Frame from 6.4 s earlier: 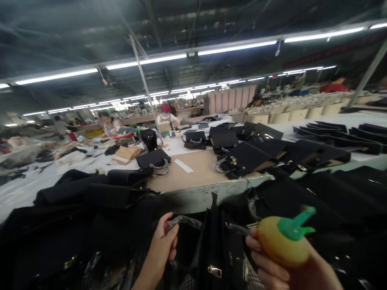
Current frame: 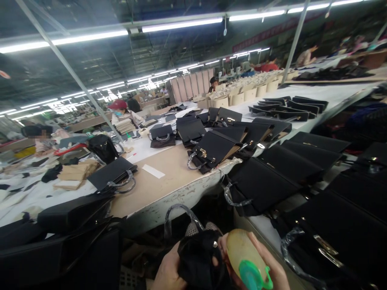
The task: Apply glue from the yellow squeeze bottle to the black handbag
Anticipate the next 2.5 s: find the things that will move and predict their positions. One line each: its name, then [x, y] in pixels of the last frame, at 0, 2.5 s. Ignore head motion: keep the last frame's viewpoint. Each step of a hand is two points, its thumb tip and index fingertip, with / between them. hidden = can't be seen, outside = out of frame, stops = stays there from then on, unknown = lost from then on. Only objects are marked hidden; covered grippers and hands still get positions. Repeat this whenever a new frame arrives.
yellow squeeze bottle with green nozzle: [246, 258] [244, 245]
left hand: [199, 263]/[201, 254] [199, 264]/[200, 239]
right hand: [244, 230]/[227, 247] [244, 220]/[218, 236]

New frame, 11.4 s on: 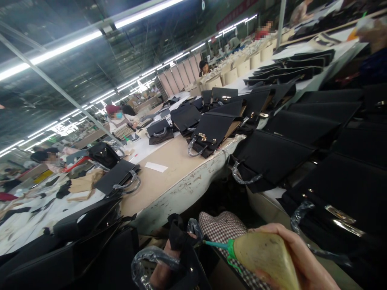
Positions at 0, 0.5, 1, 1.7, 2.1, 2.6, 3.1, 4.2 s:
yellow squeeze bottle with green nozzle: hidden hidden [268, 238] [252, 219] [245, 216] [255, 229] [252, 226] [280, 264]
black handbag with plastic-wrapped handles: hidden [186, 265] [195, 273] [205, 285] [207, 288] outside hidden outside

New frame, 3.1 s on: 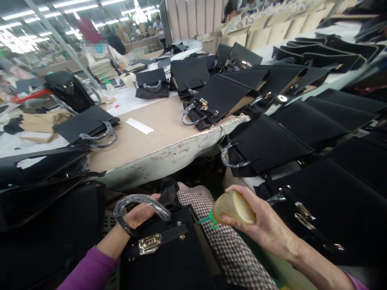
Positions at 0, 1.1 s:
yellow squeeze bottle with green nozzle: [232, 209] [245, 245]
right hand: [221, 213]/[225, 192] [233, 250]/[232, 227]

